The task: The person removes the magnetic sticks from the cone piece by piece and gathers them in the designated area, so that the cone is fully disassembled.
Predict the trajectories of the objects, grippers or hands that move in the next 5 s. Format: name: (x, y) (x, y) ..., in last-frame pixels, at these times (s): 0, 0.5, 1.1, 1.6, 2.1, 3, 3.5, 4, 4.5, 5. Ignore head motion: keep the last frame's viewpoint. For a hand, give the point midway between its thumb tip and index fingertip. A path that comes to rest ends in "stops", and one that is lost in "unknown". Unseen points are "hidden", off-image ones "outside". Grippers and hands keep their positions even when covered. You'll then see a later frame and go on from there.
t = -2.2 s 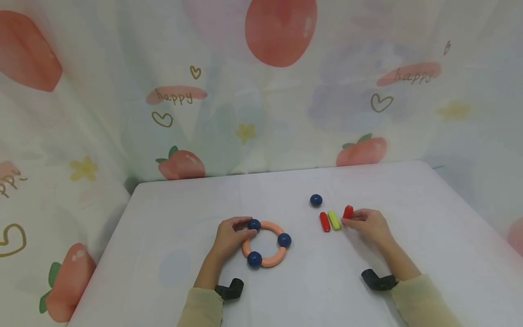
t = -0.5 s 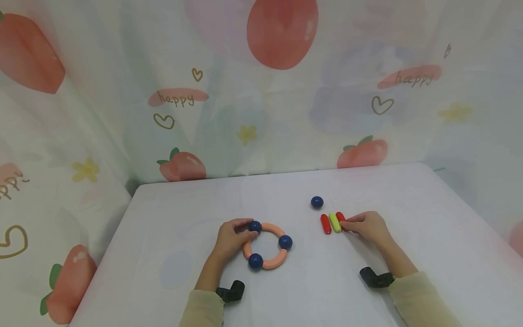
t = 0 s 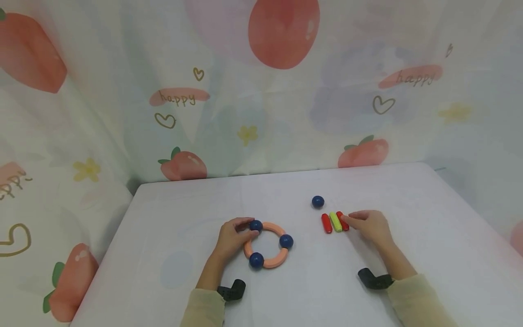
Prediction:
curved peach magnetic stick: (275, 227) (275, 227) (275, 227) (274, 227) (274, 228) (283, 230) stops
left hand: (266, 225) (266, 224) (266, 224) (267, 224) (266, 224) (267, 223) (269, 221) (279, 233) (298, 250) (297, 250)
right hand: (354, 217) (315, 215) (282, 222) (279, 225) (279, 227) (287, 226) (290, 227) stops

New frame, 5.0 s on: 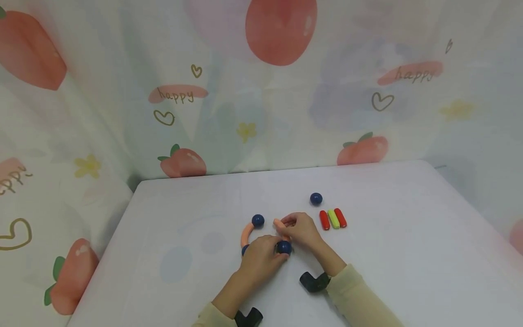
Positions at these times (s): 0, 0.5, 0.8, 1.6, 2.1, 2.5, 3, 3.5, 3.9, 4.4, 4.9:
curved peach magnetic stick: (284, 228) (285, 229) (284, 229) (285, 230) (297, 224) (321, 214) (346, 212) (352, 216) stops
dark blue magnetic ball: (284, 247) (286, 250) (285, 252) (287, 260) (287, 261) (287, 260) (287, 260) (287, 260) (287, 261) (287, 268) (287, 268)
left hand: (295, 247) (296, 249) (295, 251) (295, 259) (296, 260) (296, 260) (296, 260) (296, 260) (296, 260) (296, 267) (294, 267)
right hand: (289, 225) (290, 223) (291, 222) (291, 224) (303, 219) (327, 208) (354, 205) (359, 212) (358, 212) (356, 213) (355, 208)

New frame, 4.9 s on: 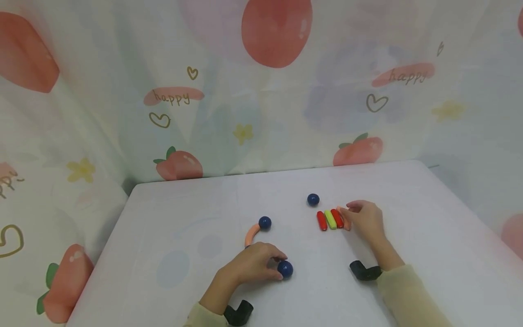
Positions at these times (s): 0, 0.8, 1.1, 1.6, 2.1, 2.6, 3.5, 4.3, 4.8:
dark blue magnetic ball: (285, 269) (286, 257) (287, 252) (288, 251) (288, 252) (297, 236) (328, 192) (326, 197) (325, 197)
left hand: (293, 268) (287, 261) stops
right hand: (352, 208) (304, 242) (297, 245) (293, 250) (293, 250) (303, 234) (335, 190) (333, 195) (332, 195)

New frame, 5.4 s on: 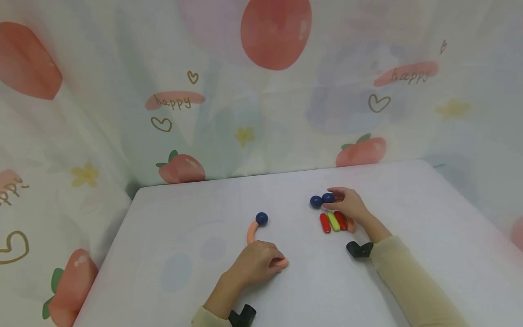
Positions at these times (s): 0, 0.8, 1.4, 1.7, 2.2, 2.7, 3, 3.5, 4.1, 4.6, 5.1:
curved peach magnetic stick: (278, 263) (276, 262) (275, 261) (281, 258) (289, 247) (289, 240) (289, 240) (288, 240) (288, 237) (293, 233) (313, 225)
dark blue magnetic ball: hidden (259, 250) (258, 248) (262, 248) (271, 249) stops
dark blue magnetic ball: (261, 219) (261, 219) (260, 217) (259, 217) (249, 223) (244, 229) stops
left hand: (292, 261) (280, 251) (270, 249) (275, 248) (283, 247) stops
right hand: (334, 197) (322, 205) (307, 225) (307, 226) (309, 225) (308, 227) (306, 229) (301, 228) (297, 229) (305, 225) (323, 216)

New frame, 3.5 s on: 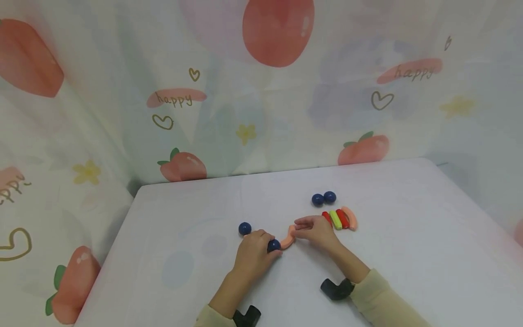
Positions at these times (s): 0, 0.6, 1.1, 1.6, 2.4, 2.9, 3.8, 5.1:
curved peach magnetic stick: (290, 238) (289, 236) (295, 231) (315, 223) (356, 214) stops
left hand: (287, 245) (287, 243) (287, 244) (287, 244) (286, 244) (286, 244) (286, 244) (273, 247)
right hand: (303, 227) (299, 228) (307, 223) (325, 215) (363, 203) (369, 206) (365, 209) (366, 199)

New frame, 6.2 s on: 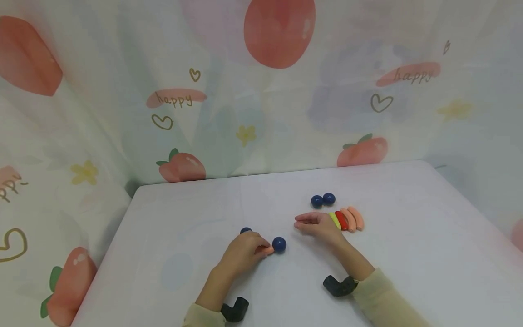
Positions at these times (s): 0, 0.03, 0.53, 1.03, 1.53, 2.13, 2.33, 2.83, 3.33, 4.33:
dark blue magnetic ball: (279, 244) (280, 244) (283, 241) (284, 241) (294, 225) (337, 195) (342, 191) (342, 196) stops
dark blue magnetic ball: (246, 231) (246, 231) (248, 232) (249, 233) (249, 234) (248, 234) (248, 234) (249, 234) (249, 233) (253, 239)
left hand: (281, 248) (281, 248) (285, 246) (286, 246) (286, 248) (285, 248) (285, 247) (286, 248) (286, 248) (272, 238)
right hand: (305, 221) (304, 221) (295, 231) (291, 239) (300, 226) (344, 193) (349, 190) (350, 195) (348, 196) (357, 193)

